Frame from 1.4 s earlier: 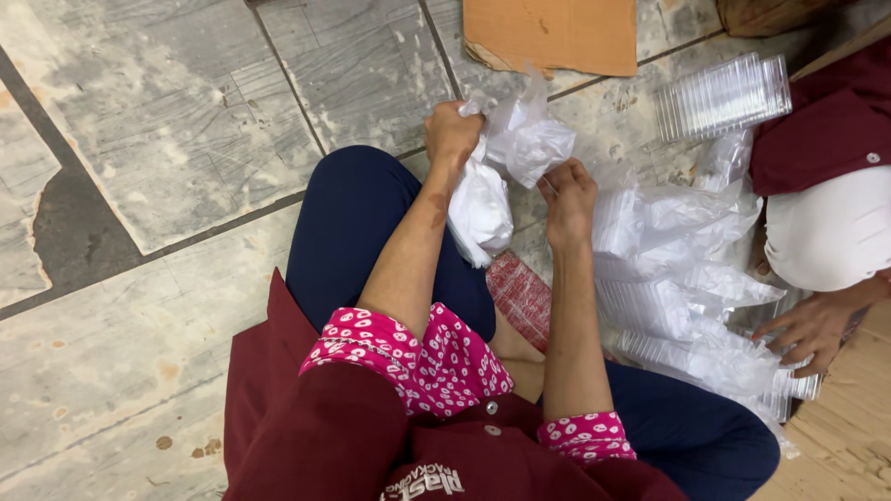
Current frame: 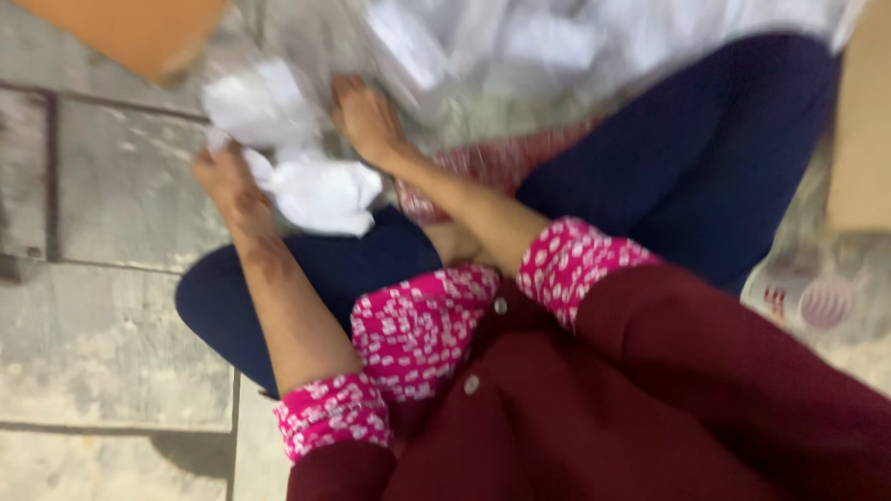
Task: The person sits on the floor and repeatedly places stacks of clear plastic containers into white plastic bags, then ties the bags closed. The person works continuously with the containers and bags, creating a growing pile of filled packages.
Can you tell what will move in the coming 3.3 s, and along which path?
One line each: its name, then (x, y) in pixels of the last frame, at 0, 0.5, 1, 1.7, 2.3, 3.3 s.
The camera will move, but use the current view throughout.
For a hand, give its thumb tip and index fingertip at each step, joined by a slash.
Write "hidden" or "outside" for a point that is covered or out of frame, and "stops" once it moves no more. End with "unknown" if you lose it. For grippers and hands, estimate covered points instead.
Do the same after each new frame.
bagged stack of clear containers: (260, 102) (260, 102) (260, 102) (267, 103) (270, 112) (281, 119)
bunch of white plastic bags: (320, 193) (301, 207) (307, 205) (325, 199) (327, 201) (373, 181)
left hand: (226, 108)/(222, 99) (201, 127)/(220, 112) (207, 117)/(227, 100) (238, 133)/(231, 119) (242, 144)/(237, 130) (357, 133)/(338, 87)

